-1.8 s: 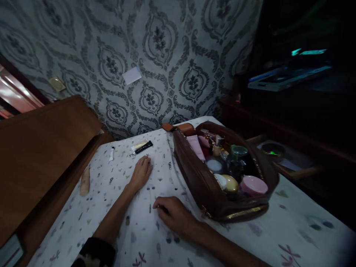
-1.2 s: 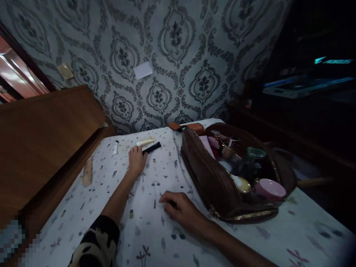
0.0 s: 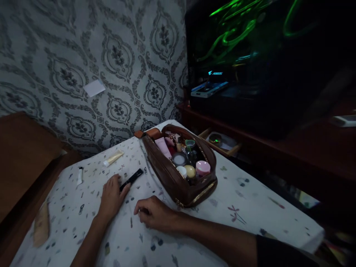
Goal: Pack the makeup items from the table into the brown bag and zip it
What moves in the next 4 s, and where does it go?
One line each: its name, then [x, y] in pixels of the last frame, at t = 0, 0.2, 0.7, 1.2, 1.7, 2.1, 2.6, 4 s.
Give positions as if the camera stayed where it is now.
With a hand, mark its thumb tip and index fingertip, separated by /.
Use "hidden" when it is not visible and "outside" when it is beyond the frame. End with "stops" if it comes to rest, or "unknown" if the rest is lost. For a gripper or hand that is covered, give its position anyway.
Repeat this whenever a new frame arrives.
black cosmetic tube: [131, 179] [135, 182] [138, 204] [135, 207] [130, 207] [130, 200] [131, 198] [141, 174]
left hand: [127, 184]/[122, 177] [130, 190]/[129, 180] [137, 206]/[141, 198] [133, 206]/[135, 204] [124, 197]/[125, 200] [133, 200]/[131, 196] [126, 194]/[117, 187] [129, 176]/[141, 163]
right hand: [142, 215]/[133, 218] [142, 213]/[133, 215] [141, 207]/[134, 193] [137, 209]/[140, 206] [139, 213]/[134, 204] [141, 211]/[129, 198] [138, 210]/[133, 204] [140, 185]/[144, 167]

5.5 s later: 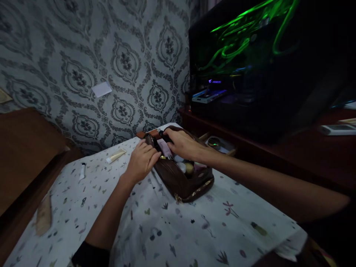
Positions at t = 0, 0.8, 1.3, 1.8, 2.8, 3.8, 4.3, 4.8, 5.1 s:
black cosmetic tube: [157, 147] hidden hidden [171, 148] hidden [175, 151] stops
cream tube with white cap: [116, 156] [116, 156] [116, 156] [116, 156] [116, 156] [119, 154] [124, 159] [131, 163] [133, 165]
left hand: [159, 153]/[158, 157] [158, 150]/[161, 161] [158, 150]/[161, 161] [157, 150]/[160, 161] [149, 149]/[150, 141] [115, 156]/[116, 155] [124, 160]/[121, 158] [130, 165]/[128, 162] [132, 168]/[130, 163]
right hand: [169, 143]/[164, 136] [171, 150]/[169, 149] [169, 151]/[169, 150] [170, 140]/[167, 141] [154, 160]/[153, 156] [142, 203]/[141, 205] stops

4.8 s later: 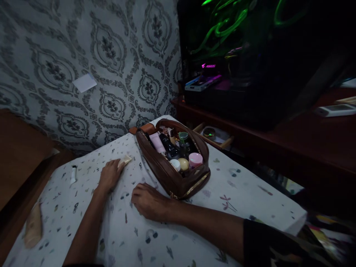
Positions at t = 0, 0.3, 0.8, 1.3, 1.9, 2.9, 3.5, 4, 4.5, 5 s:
cream tube with white cap: [124, 162] [126, 163] [131, 171] [130, 173] [132, 181] [132, 172] [136, 159] [143, 123] [159, 135] [158, 144]
left hand: [122, 164]/[121, 161] [125, 167]/[123, 162] [127, 178]/[127, 167] [134, 177]/[129, 172] [127, 167]/[132, 178] [139, 170]/[124, 154] [143, 157]/[131, 139] [148, 136]/[146, 108] [148, 126]/[164, 127] [154, 137]/[165, 141]
right hand: [136, 205]/[135, 206] [136, 206]/[136, 206] [136, 205]/[135, 205] [132, 195]/[130, 176] [132, 196]/[133, 167] [132, 194]/[135, 165] [134, 188]/[136, 161] [138, 190]/[134, 169] [140, 191]/[132, 175] [140, 192]/[132, 177]

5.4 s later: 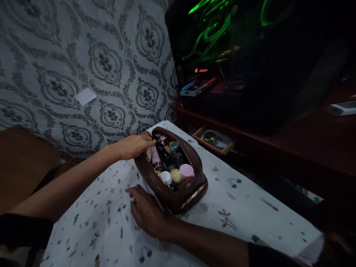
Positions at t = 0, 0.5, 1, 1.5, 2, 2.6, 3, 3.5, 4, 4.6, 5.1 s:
cream tube with white cap: [149, 154] [149, 150] [149, 151] [148, 146] [148, 149] stops
small white tube with black cap: [75, 184] [75, 184] [75, 184] [75, 184] [75, 184] [75, 184] [75, 184] [82, 180] [86, 178] [100, 173] [106, 173]
left hand: [145, 147]/[150, 151] [147, 148]/[151, 142] [147, 147]/[153, 143] [155, 161]/[160, 162] [123, 178]/[125, 167] [115, 185]/[113, 179] [81, 185]/[74, 186] [77, 189]/[78, 185] [85, 181]/[86, 181] [99, 176]/[98, 173] [107, 177]/[106, 171]
right hand: [133, 204]/[124, 193] [133, 205]/[125, 198] [133, 204]/[124, 201] [133, 206]/[124, 202] [133, 205]/[124, 205] [135, 203]/[130, 203] [137, 205]/[131, 204] [137, 207]/[131, 206] [135, 209]/[131, 208] stops

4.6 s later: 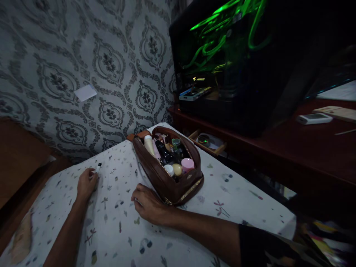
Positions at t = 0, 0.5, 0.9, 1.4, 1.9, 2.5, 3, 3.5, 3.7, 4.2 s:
small white tube with black cap: [96, 170] [103, 170] [108, 170] [117, 172] [128, 195] [130, 195] [129, 192] [125, 180] [128, 163] [148, 138]
left hand: [95, 173]/[94, 170] [104, 174]/[103, 169] [106, 174]/[107, 168] [113, 177]/[115, 174] [124, 196]/[129, 196] [126, 196]/[129, 191] [122, 192]/[130, 183] [119, 180]/[128, 169] [121, 164]/[133, 153] [145, 147]/[156, 143]
right hand: [135, 203]/[131, 203] [135, 203]/[130, 204] [135, 202]/[131, 204] [136, 200]/[128, 191] [126, 203]/[130, 195] [132, 199]/[131, 196] [131, 198]/[130, 190] [134, 198]/[131, 202] stops

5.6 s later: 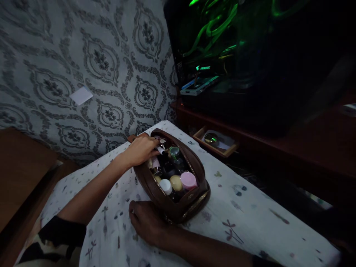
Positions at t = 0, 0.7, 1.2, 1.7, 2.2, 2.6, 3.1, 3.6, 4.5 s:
left hand: [158, 153]/[155, 148] [156, 155]/[158, 148] [164, 159]/[158, 148] [163, 153]/[158, 144] [156, 143]/[153, 138] [163, 149]/[149, 147] [164, 152]/[151, 149] [165, 153]/[151, 149] [159, 158]/[153, 146]

